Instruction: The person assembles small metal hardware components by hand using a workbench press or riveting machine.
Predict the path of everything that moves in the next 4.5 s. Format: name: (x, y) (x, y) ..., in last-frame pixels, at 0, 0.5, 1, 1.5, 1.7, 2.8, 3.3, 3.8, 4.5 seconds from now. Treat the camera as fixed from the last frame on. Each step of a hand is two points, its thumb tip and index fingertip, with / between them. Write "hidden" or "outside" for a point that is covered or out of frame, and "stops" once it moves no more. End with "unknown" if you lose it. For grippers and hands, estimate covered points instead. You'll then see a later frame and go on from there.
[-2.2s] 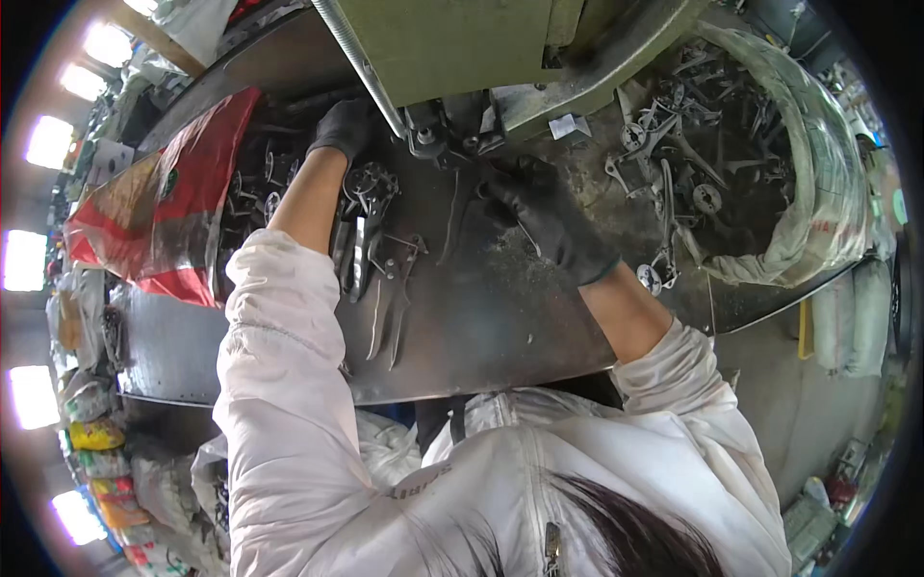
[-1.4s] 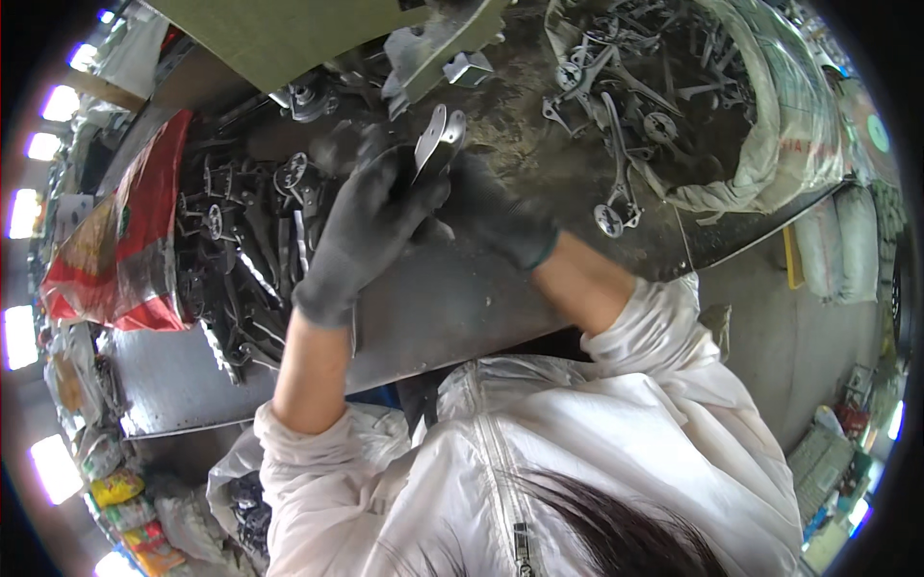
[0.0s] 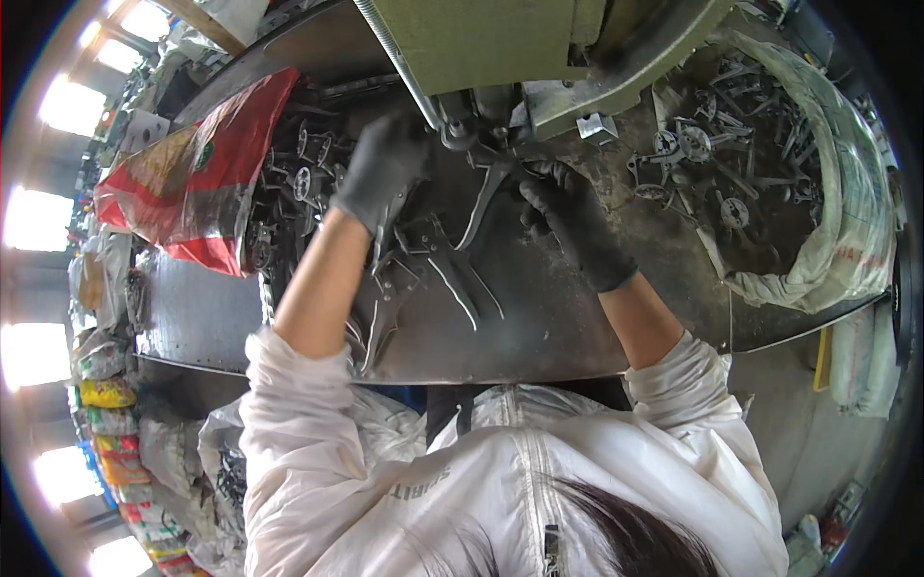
metal lever handle: (482, 205) (475, 171) (485, 199) (426, 260) (426, 260) (426, 260) (426, 260) (426, 260) hidden
metal plier body with round head: (523, 169) (524, 170) (508, 182) hidden hidden hidden hidden hidden hidden
metal lever handle: hidden hidden hidden (318, 91) (430, 183) (470, 179) (477, 204) (492, 220) hidden
left hand: (429, 136)/(430, 130) (374, 80)/(378, 75) (350, 89)/(350, 80) (328, 87)/(319, 75) (432, 211)/(426, 200) (470, 172)/(480, 177) (435, 124)/(446, 120) (425, 108)/(427, 95) (513, 234)/(510, 219)
right hand: (524, 184)/(521, 180) (531, 179)/(532, 179) (509, 193)/(505, 189) (712, 183)/(692, 152) (725, 196)/(705, 170) (512, 164)/(500, 158) (520, 183)/(514, 176) (524, 184)/(520, 187) (526, 155)/(517, 145)

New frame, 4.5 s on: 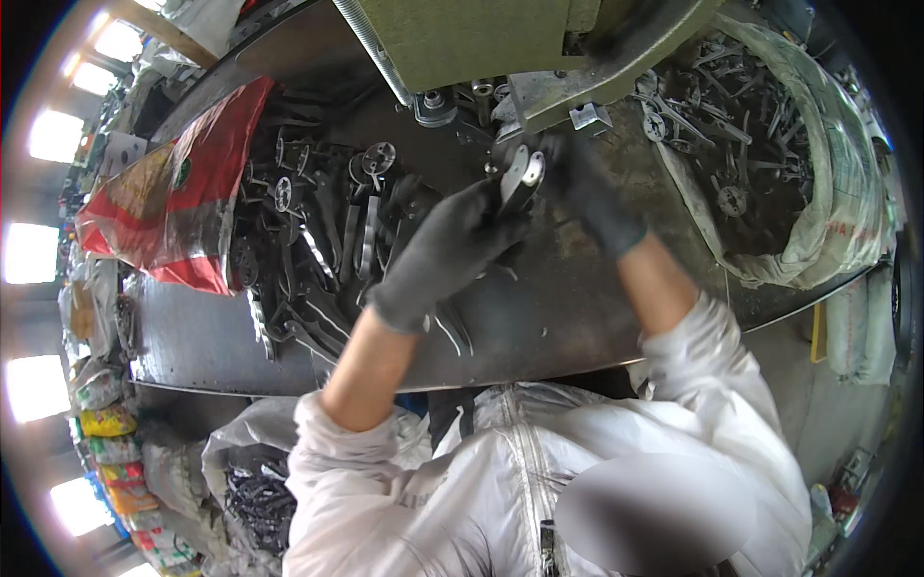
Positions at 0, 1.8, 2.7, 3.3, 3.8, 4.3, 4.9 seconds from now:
metal lever handle: (513, 190) (489, 215) hidden hidden hidden hidden hidden
metal lever handle: hidden hidden (460, 198) (479, 171) (474, 178) (486, 202) (496, 215)
left hand: (517, 230)/(513, 214) (441, 113)/(446, 91) (495, 222)/(495, 211) (476, 178)/(484, 179) (472, 177)/(479, 177) (357, 89)/(354, 83) (270, 91)/(274, 75)
right hand: (527, 149)/(516, 139) (521, 179)/(518, 173) (690, 105)/(683, 91) (531, 175)/(529, 166) (519, 179)/(525, 161) (532, 186)/(529, 161) (534, 203)/(536, 188)

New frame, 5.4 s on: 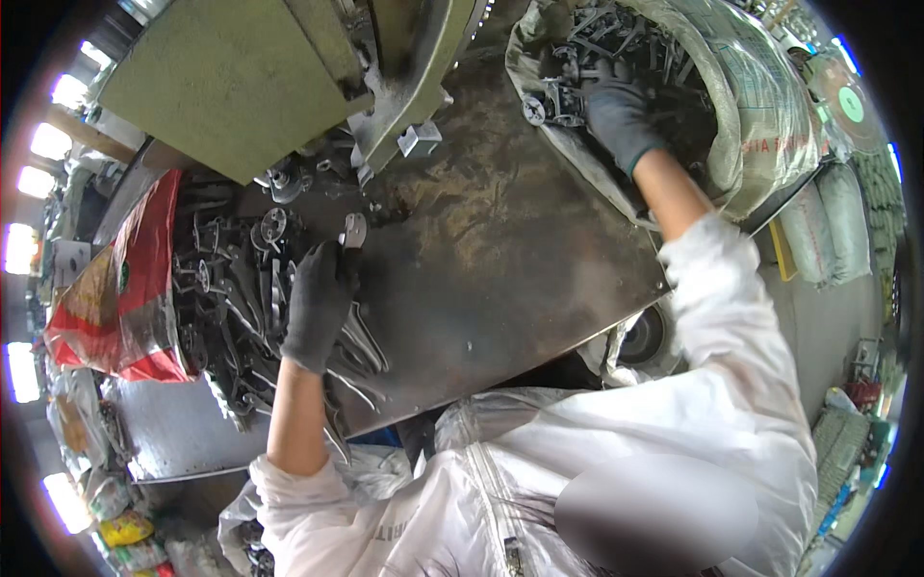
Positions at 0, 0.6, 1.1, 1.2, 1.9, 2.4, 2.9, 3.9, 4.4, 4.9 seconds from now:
metal lever handle: (349, 245) (337, 233) (339, 226) (353, 226) (313, 284) (384, 252) (370, 328) stops
metal plier body with round head: hidden (442, 152) (378, 191) (385, 201) (350, 215) (405, 206) hidden hidden hidden hidden
metal lever handle: hidden hidden hidden hidden hidden (266, 260) (349, 237) (379, 243) (395, 246) (364, 237)
left hand: (354, 256)/(351, 251) (344, 234)/(356, 233) (355, 222)/(362, 217) (363, 231)/(366, 224) (281, 160)/(280, 146) (263, 277)/(255, 234) (361, 249)/(360, 260) (291, 182)/(297, 182) (278, 139)/(286, 130) (356, 295)/(354, 265)
right hand: (592, 92)/(584, 75) (458, 155)/(454, 146) (378, 200)/(381, 195) (384, 209)/(389, 201) (375, 218)/(369, 207) (403, 219)/(399, 214) (564, 82)/(555, 69) (400, 205)/(396, 200) (405, 214)/(401, 206) (405, 223)/(401, 214)

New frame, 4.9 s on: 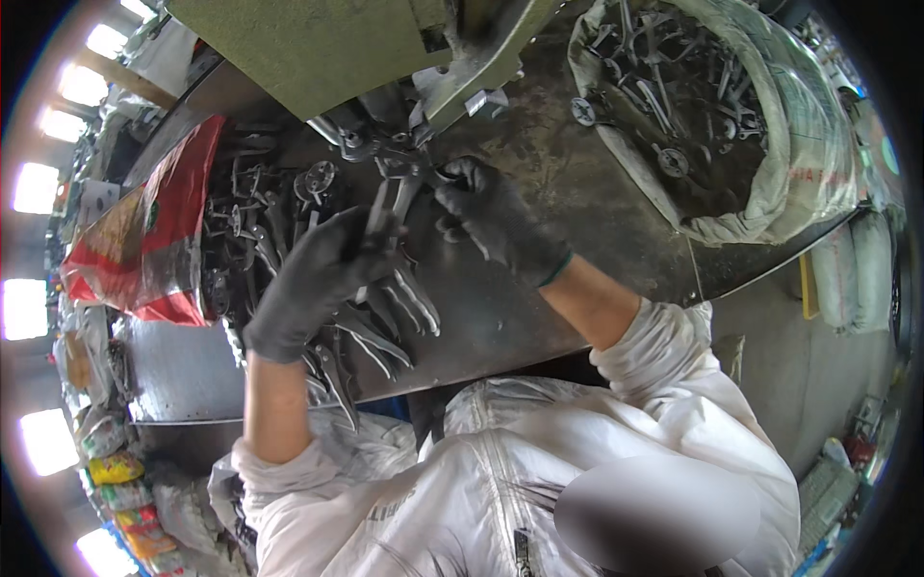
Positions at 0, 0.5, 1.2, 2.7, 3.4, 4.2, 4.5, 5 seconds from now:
metal lever handle: (375, 224) (392, 187) (400, 183) (448, 218) hidden hidden hidden hidden
metal plier body with round head: hidden hidden (453, 142) (451, 172) hidden hidden hidden hidden
metal lever handle: hidden hidden hidden hidden (366, 202) (403, 177) (406, 187) (403, 200)
left hand: (394, 256)/(394, 227) (402, 196)/(401, 206) (398, 187)/(412, 192) (264, 106)/(267, 96) (378, 209)/(376, 200) (403, 182)/(417, 185) (397, 196)/(397, 185) (383, 83)/(389, 72)
right hand: (449, 193)/(445, 184) (624, 118)/(621, 111) (463, 143)/(461, 137) (452, 183)/(452, 178) (622, 147)/(615, 127) (434, 156)/(429, 153) (427, 173)/(427, 168) (432, 164)/(434, 165)

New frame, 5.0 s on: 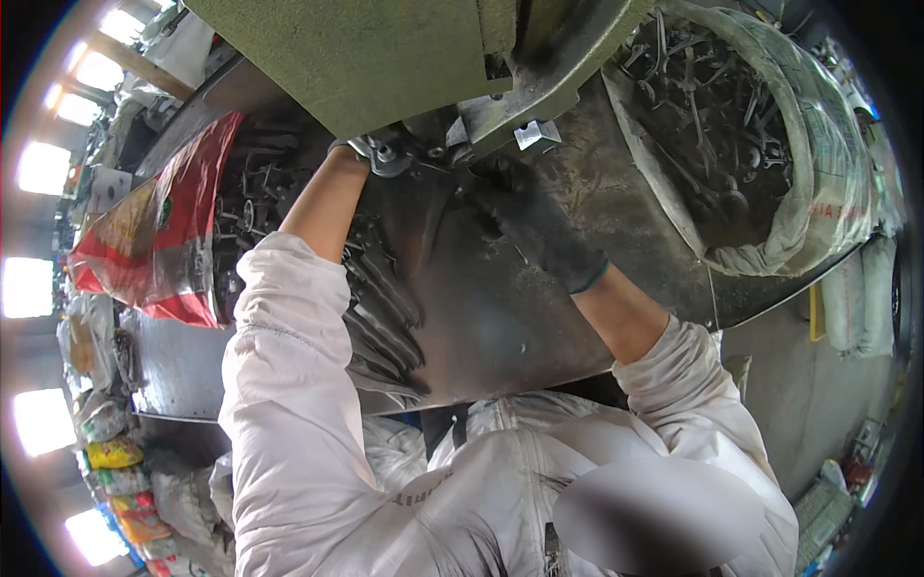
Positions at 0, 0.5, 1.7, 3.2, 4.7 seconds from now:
metal lever handle: (436, 219) (466, 241) hidden hidden hidden
metal plier body with round head: (469, 180) (484, 196) hidden hidden hidden
metal lever handle: hidden hidden (425, 220) (462, 243) hidden
metal plier body with round head: hidden hidden (527, 170) (477, 194) hidden
left hand: (416, 93)/(423, 81) (424, 81)/(432, 69) (429, 247)/(426, 235) (411, 79)/(401, 61) (422, 206)/(435, 204)
right hand: (468, 184)/(469, 185) (482, 204)/(484, 210) (553, 179)/(541, 172) (483, 211)/(476, 203) (522, 169)/(512, 158)

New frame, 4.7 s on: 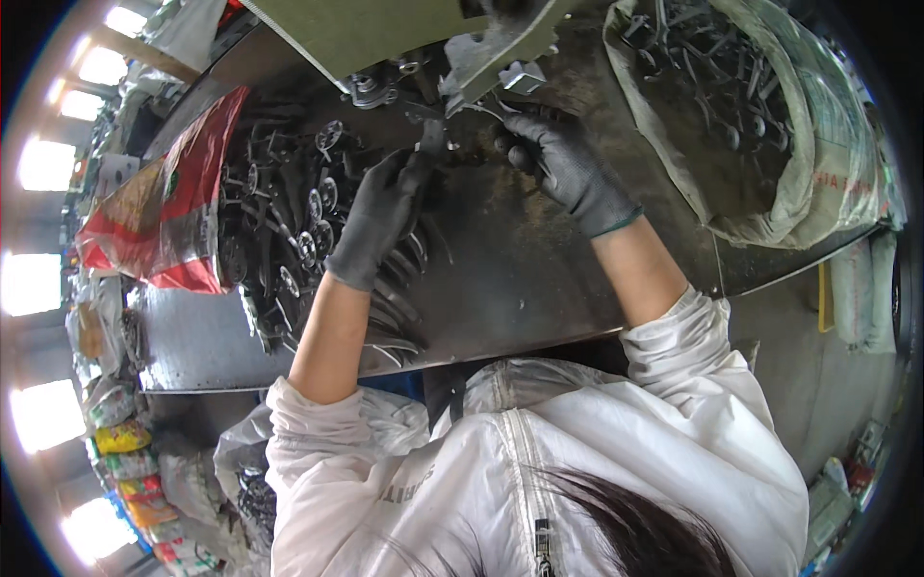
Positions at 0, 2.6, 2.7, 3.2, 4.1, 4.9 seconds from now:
metal lever handle: hidden (431, 152) (433, 151) (441, 181) (462, 200) (415, 254)
metal plier body with round head: hidden (489, 116) (485, 121) (467, 138) (481, 147) hidden
metal lever handle: hidden hidden hidden hidden (283, 158) (417, 161)
left hand: (418, 156)/(431, 157) (428, 161)/(438, 163) (430, 159)/(439, 161) (378, 137)/(381, 121) (287, 153)/(297, 103) (418, 163)/(429, 171)
right hand: (514, 119)/(505, 111) (504, 127)/(496, 122) (497, 129)/(490, 125) (474, 149)/(469, 149) (485, 164)/(482, 156) (718, 111)/(731, 94)

